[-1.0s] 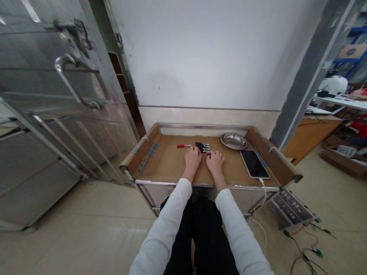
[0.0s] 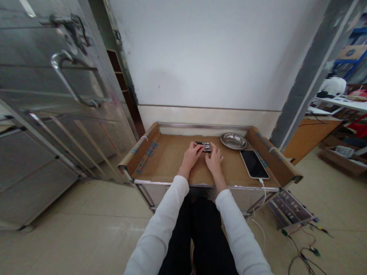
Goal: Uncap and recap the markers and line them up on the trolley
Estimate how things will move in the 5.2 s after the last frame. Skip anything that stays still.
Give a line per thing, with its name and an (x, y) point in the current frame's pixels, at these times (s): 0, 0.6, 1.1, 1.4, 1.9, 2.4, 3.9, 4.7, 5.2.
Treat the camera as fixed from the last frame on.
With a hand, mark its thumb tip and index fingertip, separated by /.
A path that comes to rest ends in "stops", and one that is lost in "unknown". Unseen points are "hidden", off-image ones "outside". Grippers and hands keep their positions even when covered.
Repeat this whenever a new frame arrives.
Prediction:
left hand: (202, 149)/(204, 147) (200, 148)/(198, 142) (196, 148)/(198, 147) (198, 152)/(200, 151) (196, 155)/(201, 155) (200, 157)/(202, 158) (198, 153)/(200, 152) (198, 153)/(201, 152) (200, 156)/(200, 156)
right hand: (209, 154)/(211, 145) (206, 156)/(205, 153) (212, 155)/(208, 153) (211, 157)/(209, 156) (208, 157)/(207, 156) (208, 157)/(207, 156) (209, 157)/(206, 155) stops

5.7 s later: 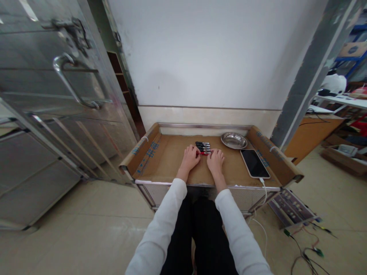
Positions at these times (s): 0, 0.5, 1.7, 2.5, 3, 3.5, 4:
left hand: (199, 155)/(199, 154) (191, 152)/(192, 148) (192, 152)/(192, 151) (190, 151)/(191, 150) (199, 156)/(203, 155) (200, 153)/(201, 152) (203, 153)/(204, 150)

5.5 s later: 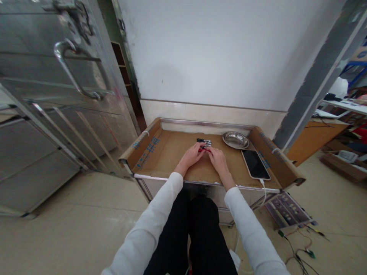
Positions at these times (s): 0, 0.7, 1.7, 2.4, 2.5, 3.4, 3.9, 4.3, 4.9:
red-capped marker: (204, 147) (204, 149) (187, 145) stops
left hand: (203, 151)/(206, 145) (203, 152)/(204, 151) (187, 145)/(190, 146) (198, 151)/(201, 151) (198, 151)/(200, 150) (202, 152)/(205, 151) stops

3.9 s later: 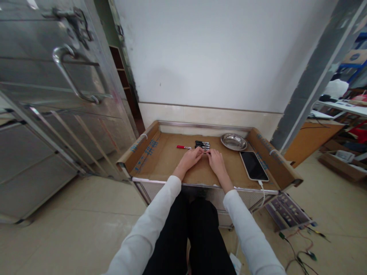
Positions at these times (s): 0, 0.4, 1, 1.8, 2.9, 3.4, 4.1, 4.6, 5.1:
black-capped marker: (204, 150) (205, 151) (204, 151) (202, 153) (187, 146) (183, 149) stops
left hand: (202, 155)/(204, 153) (203, 154)/(204, 153) (203, 154)/(203, 154) (202, 156)/(201, 151) (189, 147)/(189, 147) (186, 150)/(185, 149) (196, 152)/(198, 150) (200, 149)/(201, 150) (199, 150)/(201, 151)
right hand: (208, 153)/(206, 154) (209, 153)/(207, 154) (207, 154)/(202, 152) (213, 150)/(211, 151) (206, 157)/(203, 147) (205, 157)/(201, 148) (208, 153)/(206, 150) (209, 152)/(209, 150) (209, 153)/(209, 152)

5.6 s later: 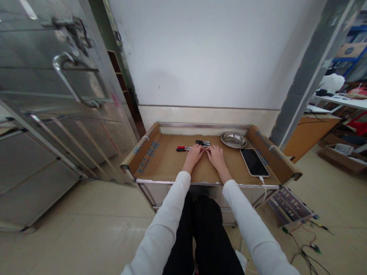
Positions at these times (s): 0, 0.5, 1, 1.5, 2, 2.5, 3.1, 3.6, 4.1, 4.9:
black-capped marker: (205, 147) (205, 145) (205, 149) (204, 147) (191, 143) (185, 149) (185, 150) stops
left hand: (203, 151)/(204, 151) (204, 151)/(205, 145) (206, 152)/(205, 151) (205, 150)/(205, 148) (193, 147)/(192, 145) (187, 150)/(188, 150) (189, 152)/(188, 150) (201, 154)/(202, 152) stops
right hand: (208, 152)/(207, 151) (210, 148)/(209, 148) (214, 148)/(212, 148) (212, 148)/(211, 147) (208, 152)/(208, 138) (211, 152)/(206, 149) (212, 152)/(208, 151) (211, 152)/(208, 150) (208, 152)/(207, 152) (207, 152)/(207, 152)

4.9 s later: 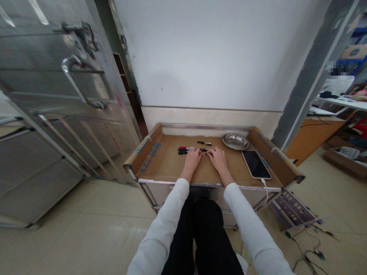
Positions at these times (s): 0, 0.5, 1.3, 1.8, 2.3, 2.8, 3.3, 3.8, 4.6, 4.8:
black-capped marker: (205, 150) (204, 150) (204, 153) (204, 152) (196, 150) (188, 153) stops
left hand: (201, 154)/(201, 154) (202, 155)/(202, 154) (205, 157)/(203, 154) (203, 155)/(203, 153) (196, 152)/(197, 150) (187, 155)/(186, 153) stops
right hand: (209, 153)/(208, 153) (208, 154)/(207, 154) (213, 149)/(210, 149) (213, 149)/(210, 149) (208, 156)/(206, 141) (209, 156)/(205, 154) (204, 149)/(200, 144) (204, 150)/(201, 145) (209, 149)/(207, 147) (209, 149)/(208, 148)

